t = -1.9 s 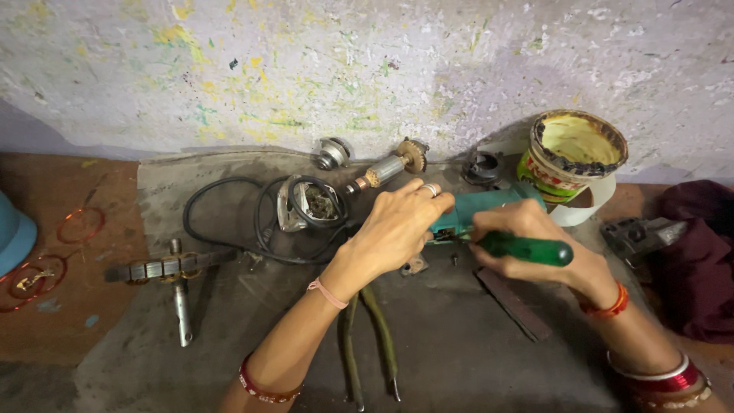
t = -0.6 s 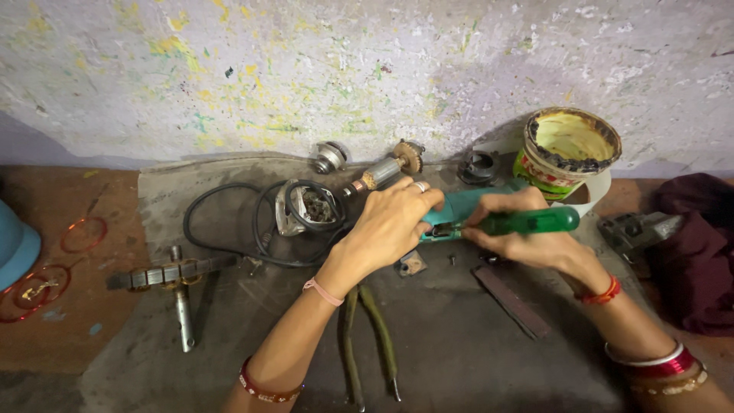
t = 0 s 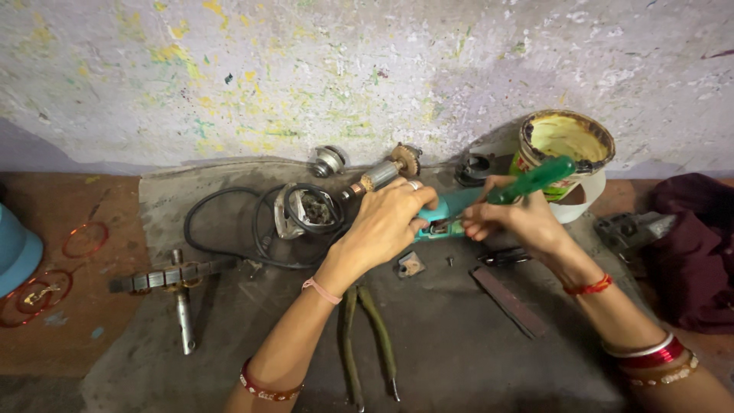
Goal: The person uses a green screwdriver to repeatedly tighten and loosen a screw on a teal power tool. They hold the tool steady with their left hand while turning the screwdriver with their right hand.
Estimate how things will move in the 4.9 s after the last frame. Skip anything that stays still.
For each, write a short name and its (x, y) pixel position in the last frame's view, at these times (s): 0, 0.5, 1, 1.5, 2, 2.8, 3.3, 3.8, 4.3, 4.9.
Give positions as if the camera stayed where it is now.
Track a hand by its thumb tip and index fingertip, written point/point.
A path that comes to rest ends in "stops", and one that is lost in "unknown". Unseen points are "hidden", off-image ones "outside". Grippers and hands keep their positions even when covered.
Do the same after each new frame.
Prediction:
green-handled screwdriver: (508, 194) (516, 188) (540, 175) (536, 178) (534, 178) (521, 190) (513, 192) (516, 188) (525, 183) (523, 185)
left hand: (423, 226)/(428, 209) (423, 226)/(433, 213) (428, 232)/(440, 223) (428, 225)/(434, 217) (424, 226)/(441, 219) (419, 228)/(427, 223) (420, 229)/(431, 219) (430, 226)/(435, 220) (428, 230)/(439, 220) (435, 226)/(431, 216)
right hand: (476, 209)/(477, 209) (480, 202)/(484, 201) (509, 181)/(511, 184) (502, 183)/(506, 188) (500, 185)/(506, 189) (479, 205)/(492, 203) (479, 208)/(484, 202) (480, 203)/(482, 201) (492, 194)/(493, 197) (492, 196)/(495, 196)

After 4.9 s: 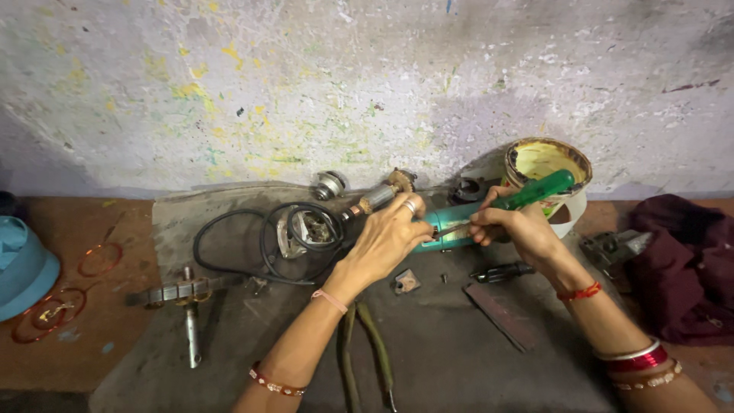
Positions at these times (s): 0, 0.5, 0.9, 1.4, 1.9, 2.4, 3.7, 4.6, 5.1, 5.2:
right hand: (481, 214)/(484, 213) (477, 220)/(485, 216) (478, 218)/(485, 214) (469, 227)/(472, 222) (469, 213)/(471, 214) (477, 209)/(479, 212) (475, 216)/(482, 216) stops

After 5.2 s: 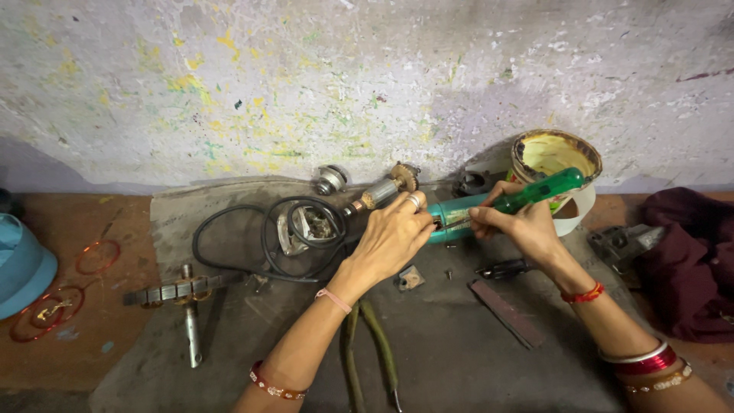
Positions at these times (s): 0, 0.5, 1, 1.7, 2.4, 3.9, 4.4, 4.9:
green-handled screwdriver: (514, 201) (490, 243) (479, 290) (512, 252) (512, 239) (519, 217) (506, 231) (468, 282)
right hand: (477, 209)/(484, 212) (461, 232)/(471, 241) (448, 259)/(470, 267) (470, 233)/(481, 238) (473, 228)/(482, 232) (479, 214)/(493, 220) (474, 222)/(484, 223) (454, 260)/(456, 256)

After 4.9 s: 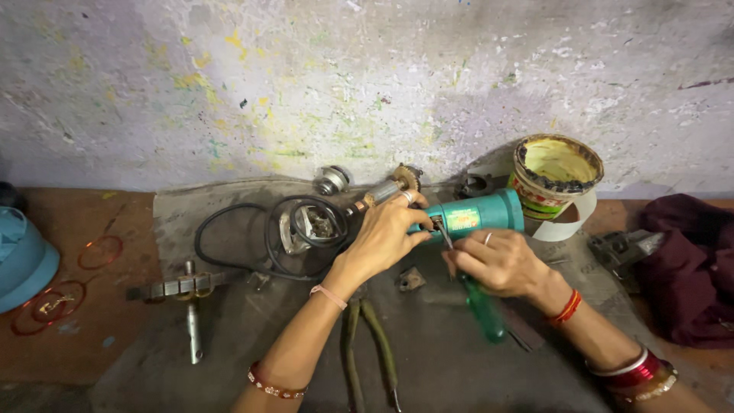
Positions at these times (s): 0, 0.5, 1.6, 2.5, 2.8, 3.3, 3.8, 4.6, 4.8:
green-handled screwdriver: (469, 282) (507, 236) (511, 221) (512, 212) (515, 210) (503, 236) (506, 216) (483, 267) (477, 275)
left hand: (427, 239)/(427, 228) (430, 232)/(429, 207) outside (431, 234)/(429, 225) (431, 229)/(428, 223) (430, 228)/(425, 222) stops
right hand: (455, 260)/(457, 256) (473, 222)/(483, 225) (475, 211)/(482, 217) (473, 212)/(482, 222) (481, 207)/(488, 217) (464, 227)/(475, 232) (469, 221)/(477, 221) (448, 245)/(462, 240) (447, 251)/(454, 241)

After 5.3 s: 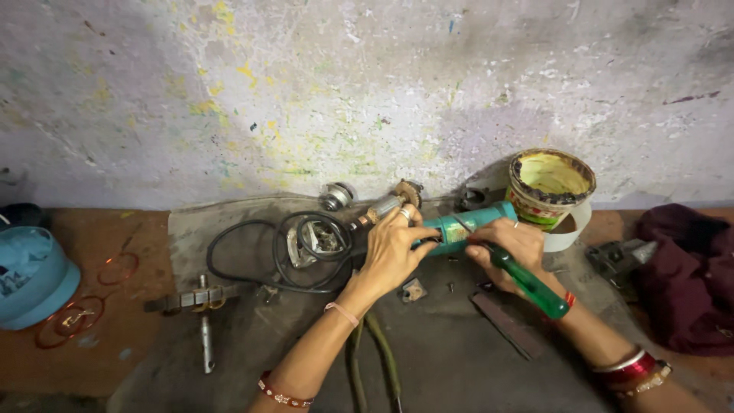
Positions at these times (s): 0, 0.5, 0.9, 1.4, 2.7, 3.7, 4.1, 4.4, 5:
green-handled screwdriver: (507, 264) (519, 247) (512, 257) (503, 256) (502, 243) (505, 224) (514, 217) (504, 223) (501, 212)
right hand: (466, 246)/(475, 237) (481, 231)/(480, 245) (472, 240)/(476, 249) (465, 241)/(466, 245) (469, 241)/(464, 239) (471, 228)/(466, 231) (477, 223)/(470, 230) (468, 231)/(466, 234) (469, 224)/(465, 228)

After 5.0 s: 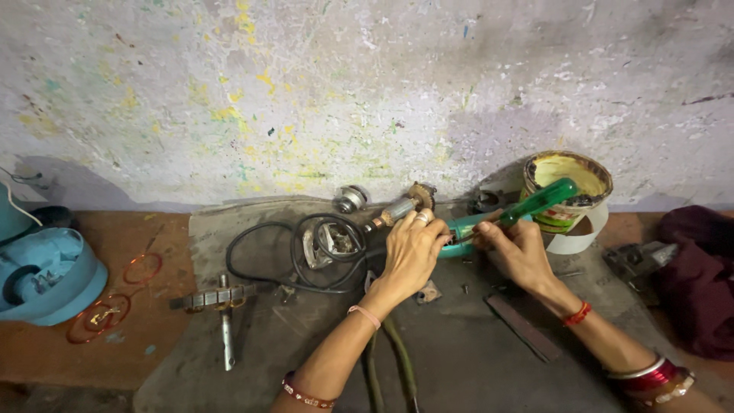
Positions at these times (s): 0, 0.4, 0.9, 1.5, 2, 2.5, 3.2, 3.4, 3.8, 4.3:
green-handled screwdriver: (516, 213) (501, 264) (529, 246) (522, 232) (524, 230) (523, 228) (504, 252) (489, 288) (533, 253) (539, 241)
right hand: (484, 225)/(480, 229) (464, 253)/(469, 250) (490, 242)/(486, 240) (483, 238)/(479, 238) (488, 237)/(483, 238) (485, 233)/(484, 229) (469, 252)/(470, 243) (467, 263)/(472, 256) (502, 225)/(504, 220) (499, 222)/(486, 235)

